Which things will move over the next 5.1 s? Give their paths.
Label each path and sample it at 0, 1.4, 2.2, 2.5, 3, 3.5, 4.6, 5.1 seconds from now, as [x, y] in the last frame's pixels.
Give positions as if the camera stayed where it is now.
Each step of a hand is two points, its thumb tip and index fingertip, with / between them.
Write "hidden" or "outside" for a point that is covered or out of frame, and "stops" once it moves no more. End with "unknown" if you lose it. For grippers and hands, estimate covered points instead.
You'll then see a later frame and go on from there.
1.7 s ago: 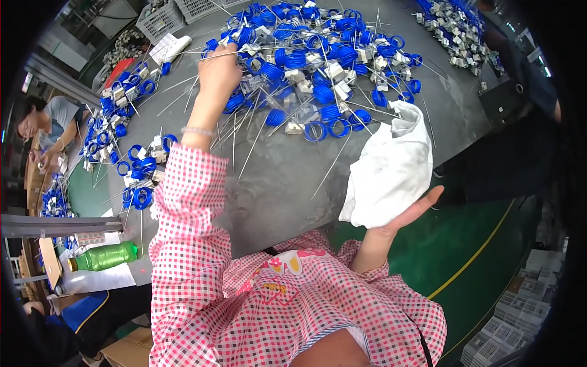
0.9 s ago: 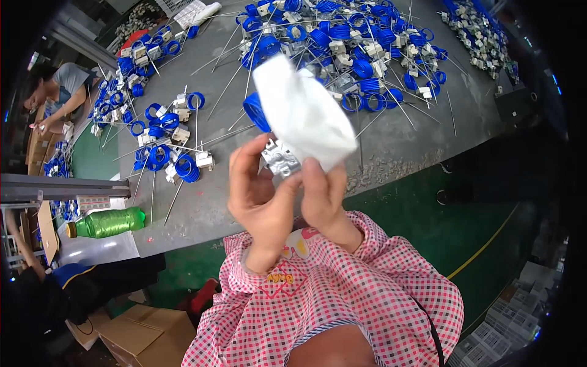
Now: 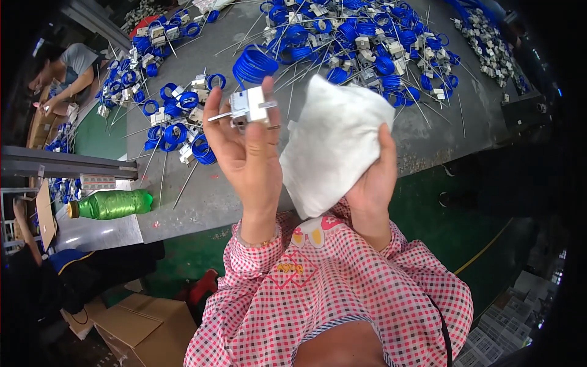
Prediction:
white cloth: [335, 142] [295, 95] [339, 99] [313, 107] [294, 139] [305, 155] [310, 164] [292, 149]
thermostat with blue coil: [249, 103] [258, 123] [220, 142] [237, 152] [250, 148] [273, 164] [258, 181] [251, 174]
left hand: [262, 118]/[230, 90] [273, 141]/[238, 114] [229, 152]/[218, 120] [261, 173]/[223, 144] [250, 147]/[252, 137] [294, 168]/[277, 151] [246, 163]/[253, 172] [251, 167]/[242, 166]
right hand: [382, 128]/[354, 107] [297, 145]/[298, 136] [381, 123]/[352, 86] [363, 127]/[327, 86] [294, 168]/[290, 133] [307, 170]/[305, 146] [318, 163]/[313, 140] [299, 169]/[295, 142]

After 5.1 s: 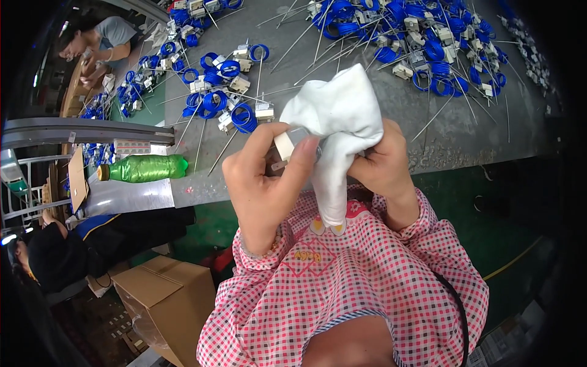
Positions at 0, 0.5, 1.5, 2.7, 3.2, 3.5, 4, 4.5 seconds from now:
white cloth: [339, 124] [411, 127] [403, 109] [396, 98] [398, 113] [386, 90] [398, 105] [373, 64]
thermostat with blue coil: [293, 145] [175, 70] hidden hidden hidden hidden hidden hidden
thermostat with blue coil: hidden hidden [227, 37] [184, 1] hidden hidden hidden hidden
thermostat with blue coil: hidden hidden outside outside outside outside outside [182, 36]
bunch of blue-coiled thermostats: [197, 11] [197, 11] [197, 11] [197, 11] [197, 11] [197, 11] [185, 17] [146, 57]
left hand: [294, 137]/[284, 135] [185, 65]/[176, 70] [228, 41]/[230, 25] [183, 2]/[181, 2] [152, 24]/[146, 26] outside [222, 11]/[216, 8] [183, 47]/[177, 44]
right hand: [345, 146]/[343, 117] [422, 112]/[429, 102] [383, 104]/[410, 85] [385, 71]/[394, 70] [389, 87]/[397, 85] [385, 66]/[394, 60] [386, 94]/[412, 70] [359, 54]/[389, 43]

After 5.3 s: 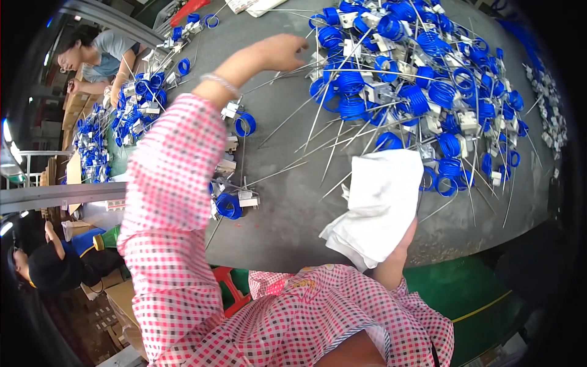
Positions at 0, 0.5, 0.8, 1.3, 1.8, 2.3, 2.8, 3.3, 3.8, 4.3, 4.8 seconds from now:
white cloth: [378, 206] [381, 211] [387, 220] [389, 223] [405, 216] [303, 272] [293, 270] [288, 278] [258, 284] [238, 286] [235, 287]
thermostat with blue coil: hidden [305, 79] [306, 85] [325, 124] [201, 177] [197, 282] [158, 291] [178, 292] [220, 272] [202, 257] [211, 273]
left hand: [304, 62]/[309, 48] [300, 86]/[296, 63] [297, 91]/[297, 70] [320, 143]/[319, 117] [215, 189]/[183, 167] [214, 271]/[177, 294] [181, 297]/[145, 299] [206, 292]/[157, 304] [240, 280]/[195, 275] [221, 273]/[183, 257] [209, 288]/[182, 252]
right hand: [412, 197]/[391, 177] [416, 225]/[389, 188] [431, 235]/[408, 193] [430, 232]/[410, 193] [436, 235]/[423, 191] [299, 296]/[303, 269] [325, 297]/[318, 254] [311, 310]/[303, 266] [254, 307]/[250, 289] [245, 311]/[240, 291] [241, 315]/[240, 294]

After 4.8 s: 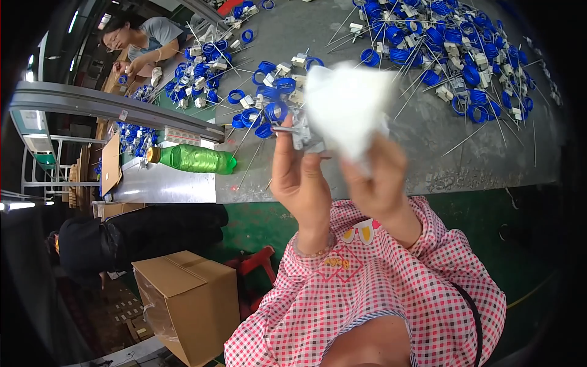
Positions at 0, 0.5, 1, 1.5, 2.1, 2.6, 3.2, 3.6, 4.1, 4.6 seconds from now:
white cloth: [349, 108] [384, 136] [370, 129] [383, 87] [343, 98] [337, 99] [297, 88] [371, 108] [316, 110] [304, 94]
thermostat with blue coil: [307, 134] [265, 121] [333, 121] [308, 122] [319, 114] [304, 103] [277, 116] [276, 121] [274, 117] [285, 118]
left hand: [306, 145]/[275, 120] [261, 141]/[233, 127] [351, 142]/[281, 126] [329, 141]/[298, 115] [335, 129]/[310, 109] [322, 112]/[302, 94] [311, 123]/[277, 100] [283, 147]/[265, 102] [302, 129]/[266, 108] [307, 131]/[275, 113]
right hand: [348, 155]/[348, 129] [425, 125]/[405, 115] [389, 112]/[362, 105] [379, 118]/[368, 102] [341, 123]/[338, 116] [347, 106]/[339, 100] [318, 123]/[312, 105] [427, 86]/[392, 66] [327, 138]/[319, 118] [318, 117]/[313, 106]

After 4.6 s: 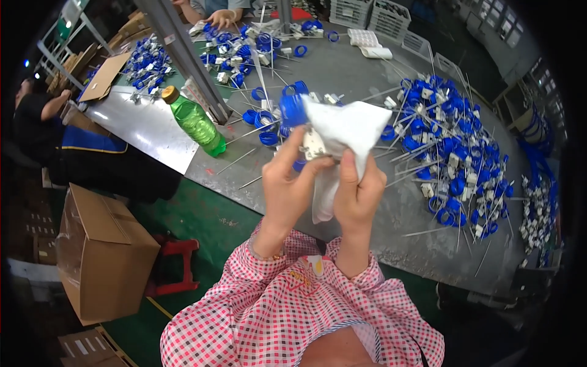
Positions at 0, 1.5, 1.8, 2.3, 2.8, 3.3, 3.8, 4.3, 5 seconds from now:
white cloth: [345, 133] [355, 165] [359, 168] [350, 202] [359, 176] [362, 171] [366, 194] [363, 192] [361, 191]
thermostat with blue coil: [310, 139] [305, 159] [316, 166] [316, 167] [318, 162] [314, 158] [331, 171] [325, 168] [327, 168]
left hand: [320, 160]/[304, 131] [317, 173]/[306, 161] [329, 182]/[303, 163] [316, 176]/[309, 168] [320, 170]/[309, 160] [316, 166]/[305, 159] [339, 184]/[316, 168] [334, 178]/[317, 166] [333, 177]/[319, 165]
right hand: [347, 156]/[343, 146] [338, 186]/[355, 158] [343, 191]/[356, 164] [379, 174]/[373, 161] [365, 187]/[368, 167] [389, 187]/[382, 160] [347, 198]/[368, 169] [353, 196]/[368, 170] [346, 194]/[363, 165]

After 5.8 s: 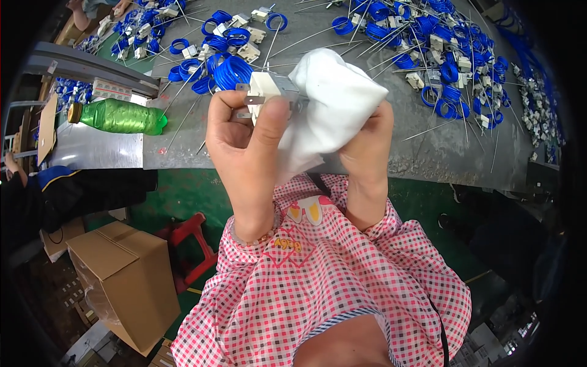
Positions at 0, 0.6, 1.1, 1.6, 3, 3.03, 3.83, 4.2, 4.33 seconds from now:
white cloth: [330, 106] [331, 107] [335, 104] [348, 100] [336, 103] [337, 103] [341, 105] [347, 108] [356, 108]
left hand: [281, 103]/[255, 95] [284, 104]/[257, 95] [273, 97]/[258, 93] [247, 90]/[263, 89] [279, 101]/[259, 99] [287, 102]/[260, 99] [298, 105]/[261, 98] [280, 99]/[264, 94] [248, 98]/[271, 86]
right hand: [312, 120]/[323, 75] [312, 120]/[323, 71] [326, 102]/[321, 75] [342, 99]/[330, 68] [315, 114]/[329, 69] [313, 115]/[329, 68] [313, 122]/[338, 66] [324, 111]/[340, 72] [331, 110]/[346, 75]

